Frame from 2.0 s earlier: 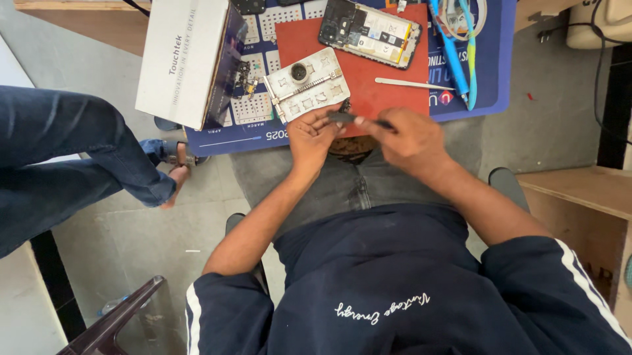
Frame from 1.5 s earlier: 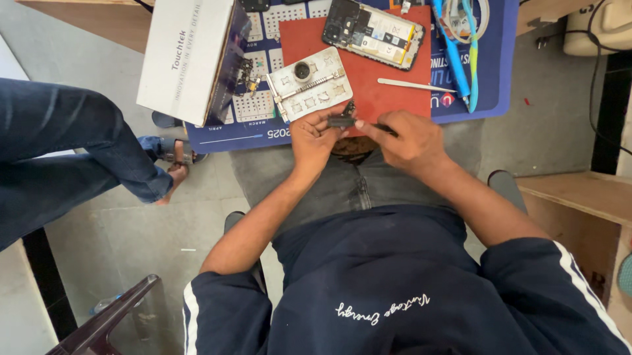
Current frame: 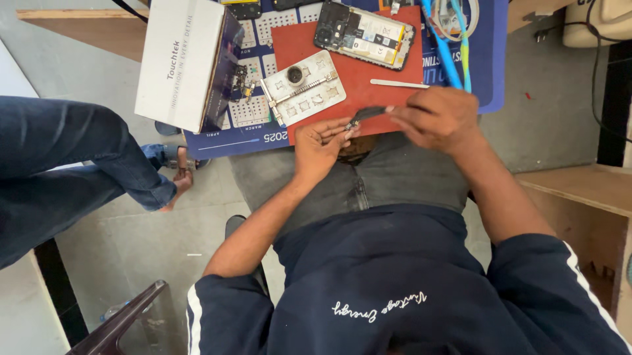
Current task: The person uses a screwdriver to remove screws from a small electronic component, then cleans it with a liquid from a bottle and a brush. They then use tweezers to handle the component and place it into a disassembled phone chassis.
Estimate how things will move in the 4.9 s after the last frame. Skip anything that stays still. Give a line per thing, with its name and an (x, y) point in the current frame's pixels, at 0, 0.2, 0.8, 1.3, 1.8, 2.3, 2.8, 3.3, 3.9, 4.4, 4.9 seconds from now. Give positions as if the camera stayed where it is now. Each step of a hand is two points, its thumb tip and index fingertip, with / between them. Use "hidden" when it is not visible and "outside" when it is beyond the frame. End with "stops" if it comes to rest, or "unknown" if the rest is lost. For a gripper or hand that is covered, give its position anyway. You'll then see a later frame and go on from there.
small circuit board: (352, 125) (350, 126) (353, 118) (347, 120) (361, 116) (382, 195) (406, 220) (426, 260) (432, 286) stops
black cleaning brush: (385, 110) (392, 115) (537, 7) (534, 171) stops
blue and green toothbrush: (464, 47) (464, 47) (464, 47) (483, 72) (558, 192) stops
left hand: (346, 132)/(349, 119) (343, 132)/(347, 119) (347, 122)/(350, 110) (350, 120)/(346, 112) (355, 120)/(356, 106) (369, 189)/(364, 166) (393, 224)/(391, 207) (403, 254)/(408, 265) (402, 279)/(419, 310) (413, 285)/(414, 298) (415, 284)/(407, 289)
right hand: (381, 122)/(387, 122) (377, 126)/(382, 123) (472, 48)/outside (478, 59)/(467, 26) (460, 122)/(451, 112) (383, 228)/(411, 201) (413, 222)/(429, 222) (441, 253)/(453, 257) (450, 251)/(456, 273) (445, 269)/(455, 275) (442, 277)/(455, 275)

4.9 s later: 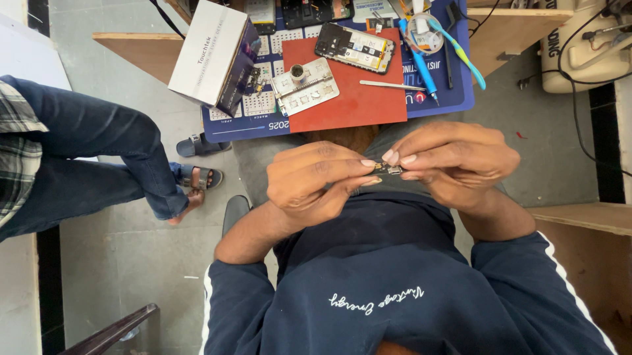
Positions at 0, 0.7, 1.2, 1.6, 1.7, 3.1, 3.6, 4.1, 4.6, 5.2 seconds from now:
small circuit board: (386, 170) (386, 170) (390, 171) (363, 152) (360, 143) (363, 128) (364, 127) (343, 106) (343, 106) (349, 101)
black cleaning brush: (448, 51) (448, 51) (448, 51) (448, 51) (448, 51) hidden outside (361, 96) (358, 93) (376, 92)
left hand: (376, 173)/(364, 161) (370, 173)/(365, 163) (383, 179)/(371, 164) (353, 151)/(342, 143) (348, 141)/(340, 132) (352, 131)/(344, 129) (361, 131)/(341, 132) (346, 104)/(329, 116) stops

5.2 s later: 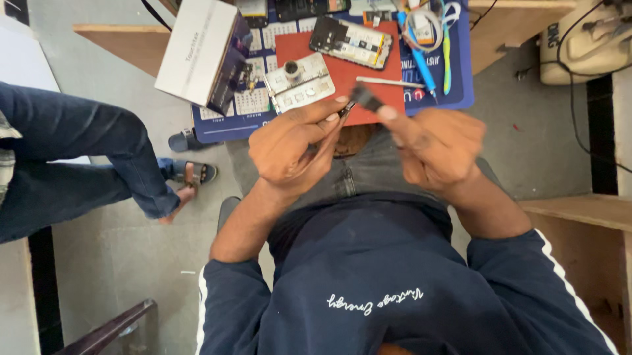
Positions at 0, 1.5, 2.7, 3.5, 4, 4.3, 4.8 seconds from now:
small circuit board: (347, 108) (343, 130) hidden (379, 119) (387, 109) (389, 117) (379, 122)
black cleaning brush: (376, 106) (373, 131) hidden (438, 32) stops
white Touchtek box: (202, 53) (202, 53) (202, 53) (202, 53) (202, 53) (204, 52) (135, 51)
left hand: (341, 113)/(326, 128) (334, 132)/(329, 133) (350, 276)/(365, 273) (372, 126)/(369, 123) (328, 103)/(318, 71) (225, 110)/(157, 61) (181, 100)/(101, 77)
right hand: (392, 122)/(374, 104) (401, 148)/(390, 130) (437, 33)/(437, 9) (386, 121)/(380, 120) (394, 105)/(393, 102) (391, 116)/(391, 117) (382, 121)/(380, 121)

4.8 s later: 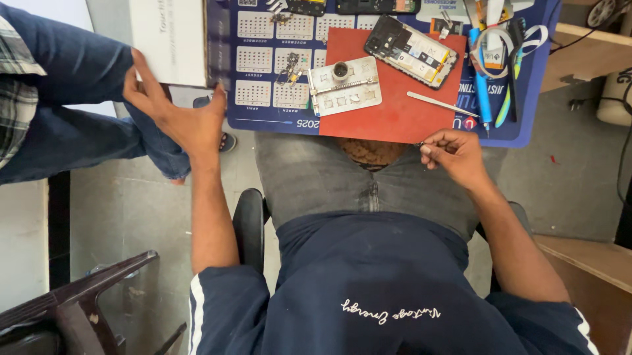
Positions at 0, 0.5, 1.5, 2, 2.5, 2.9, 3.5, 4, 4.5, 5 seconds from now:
small circuit board: (419, 145) (415, 146) (411, 148) (411, 148) (425, 137) (429, 132) (435, 132) (389, 162) (386, 162) (377, 166)
white Touchtek box: (178, 32) (232, 46) (232, 55) stops
disassembled phone chassis: (411, 51) (411, 51) (411, 51) (411, 51) (416, 56) (420, 52) (365, 157) (371, 194) (373, 197) (375, 199)
left hand: (217, 88)/(139, 56) (265, 105)/(199, 71) (337, 141)/(337, 112) (400, 101)/(415, 53) (408, 80)/(436, 29) (406, 73)/(433, 26) (377, 156)/(375, 130) (378, 180)/(379, 166) (375, 170)/(378, 169) (380, 177)/(379, 175)
right hand: (422, 144)/(420, 144) (419, 146)/(418, 146) (418, 150)/(416, 149) (417, 149)/(413, 144) (435, 134)/(425, 132) (439, 136)/(430, 129) (442, 137)/(442, 126) (404, 166)/(407, 158) (398, 166)/(403, 159) (388, 170)/(393, 160)

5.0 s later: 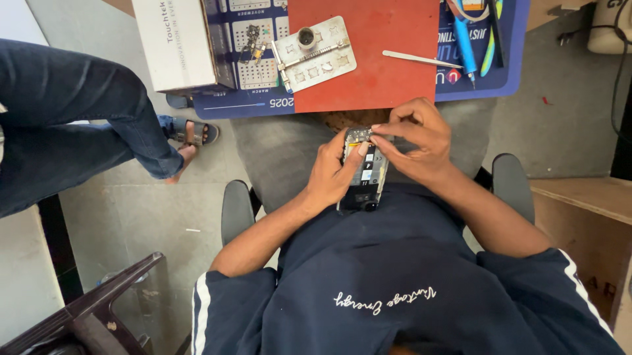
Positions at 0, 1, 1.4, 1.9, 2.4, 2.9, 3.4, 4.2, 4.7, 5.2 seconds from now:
left hand: (365, 146)/(365, 143) (372, 151)/(374, 145) (370, 148)/(372, 148) (371, 146)/(366, 149) (367, 145)/(367, 148) (366, 143)/(363, 151) (367, 144)/(367, 147) (355, 131)/(366, 132) (352, 131)/(363, 125) (316, 158)/(311, 131)
right hand: (374, 136)/(377, 125) (383, 139)/(386, 129) (382, 144)/(389, 134) (384, 142)/(390, 135) (381, 141)/(388, 139) (380, 140)/(388, 138) (384, 140)/(384, 132) (380, 131)/(374, 119) stops

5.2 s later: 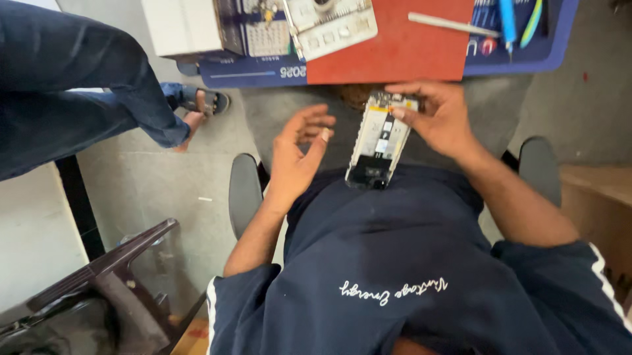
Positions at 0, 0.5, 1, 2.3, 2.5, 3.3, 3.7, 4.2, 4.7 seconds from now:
left hand: (327, 133)/(324, 102) (348, 166)/(353, 150) (350, 165)/(346, 130) (348, 160)/(358, 151) (348, 164)/(359, 153) (350, 158)/(360, 147) (355, 144)/(364, 130) (362, 119)/(372, 103) (367, 110)/(379, 100)

